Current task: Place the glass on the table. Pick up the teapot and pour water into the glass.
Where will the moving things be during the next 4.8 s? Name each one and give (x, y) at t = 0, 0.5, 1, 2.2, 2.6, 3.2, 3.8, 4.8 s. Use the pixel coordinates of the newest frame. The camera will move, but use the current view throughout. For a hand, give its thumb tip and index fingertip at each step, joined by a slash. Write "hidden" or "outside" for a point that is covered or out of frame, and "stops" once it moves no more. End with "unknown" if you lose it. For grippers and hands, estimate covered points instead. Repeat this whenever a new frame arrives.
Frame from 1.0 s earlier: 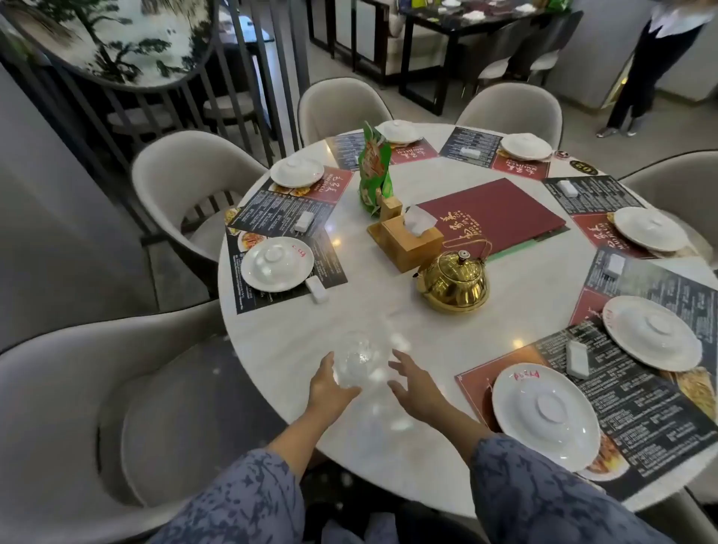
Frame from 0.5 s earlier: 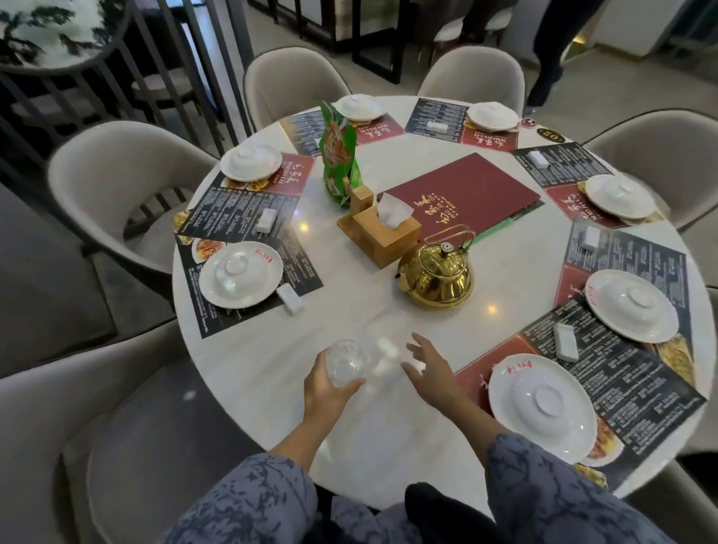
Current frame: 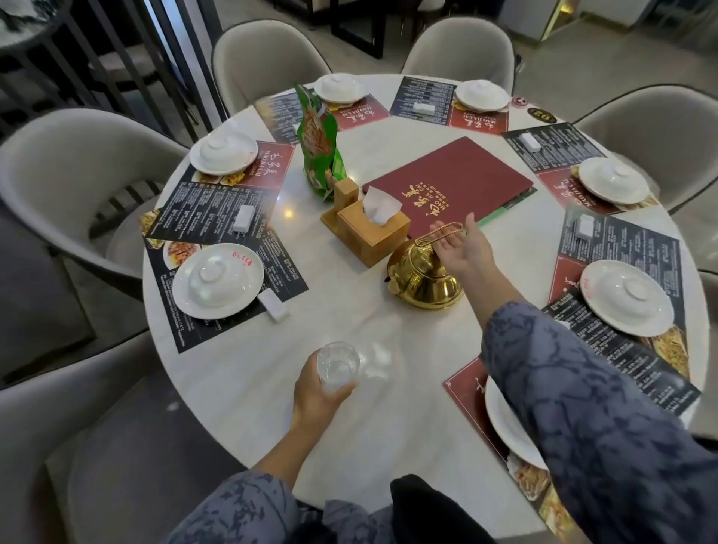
golden metal teapot: (425, 273) (426, 273) (423, 279) (436, 324) stops
left hand: (359, 382)/(330, 352) (357, 382)/(334, 353) (363, 401)/(330, 399) (421, 355)/(408, 343) (415, 357)/(408, 348) (409, 369)/(425, 370) (401, 371)/(416, 369) (404, 366)/(421, 366)
right hand: (466, 213)/(447, 227) (460, 228)/(462, 222) (451, 230)/(457, 230) (423, 283)/(425, 284) (411, 288)/(414, 282) (397, 295)/(401, 293) (392, 295)/(396, 292) (392, 293)/(395, 289)

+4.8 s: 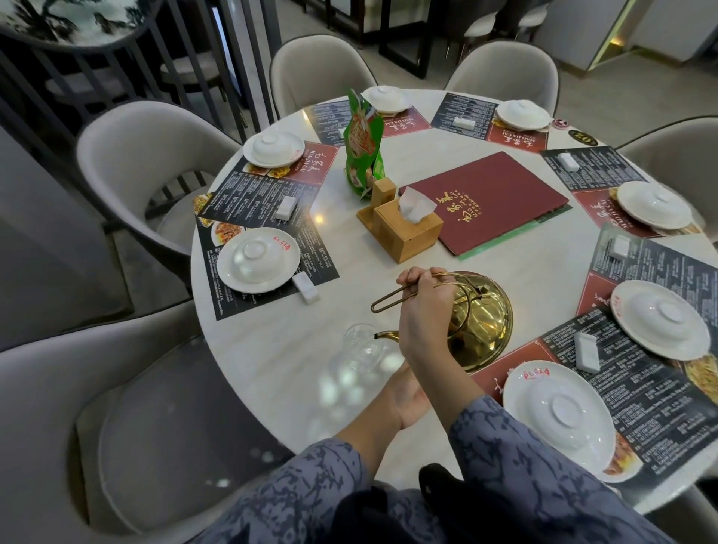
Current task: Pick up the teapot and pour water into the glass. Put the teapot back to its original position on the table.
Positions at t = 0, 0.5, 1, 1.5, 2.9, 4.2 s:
golden metal teapot: (463, 320) (463, 321) (461, 321) (450, 324) (451, 266) (452, 268)
left hand: (426, 351)/(442, 354) (424, 351)/(442, 358) (426, 352)/(442, 355) (435, 351)/(420, 343) (450, 296)/(432, 287) (452, 319)/(439, 307)
right hand: (423, 274)/(427, 269) (422, 277)/(426, 270) (423, 276)/(428, 270) (454, 273)/(454, 271) (477, 225)/(485, 215) (484, 230)/(477, 242)

